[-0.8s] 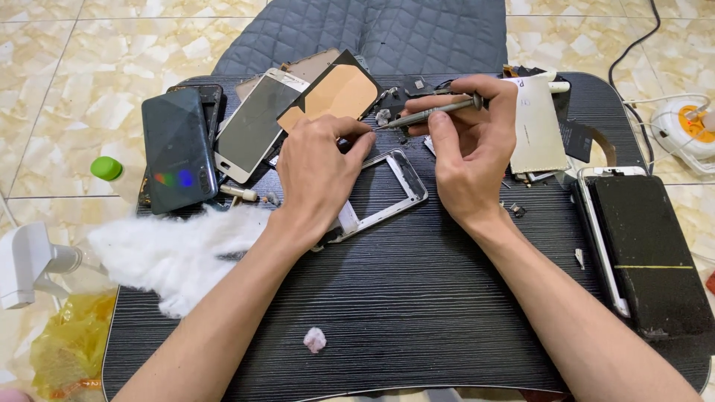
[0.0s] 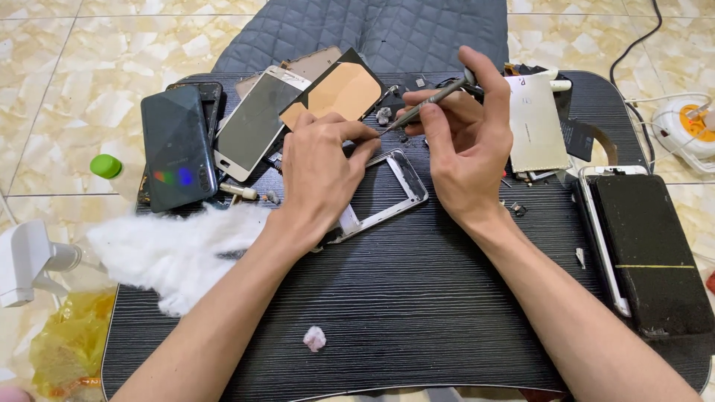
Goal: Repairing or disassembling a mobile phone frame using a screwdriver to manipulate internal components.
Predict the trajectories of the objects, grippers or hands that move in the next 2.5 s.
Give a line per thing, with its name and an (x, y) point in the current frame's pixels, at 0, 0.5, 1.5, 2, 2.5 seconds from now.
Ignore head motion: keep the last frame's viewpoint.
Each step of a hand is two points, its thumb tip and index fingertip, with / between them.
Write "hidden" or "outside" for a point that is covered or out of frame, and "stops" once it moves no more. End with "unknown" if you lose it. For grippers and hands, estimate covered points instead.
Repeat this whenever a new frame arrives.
right hand: (424, 108)/(464, 54) (438, 101)/(484, 55) (436, 103)/(477, 58) (435, 104)/(478, 57) (417, 116)/(462, 54)

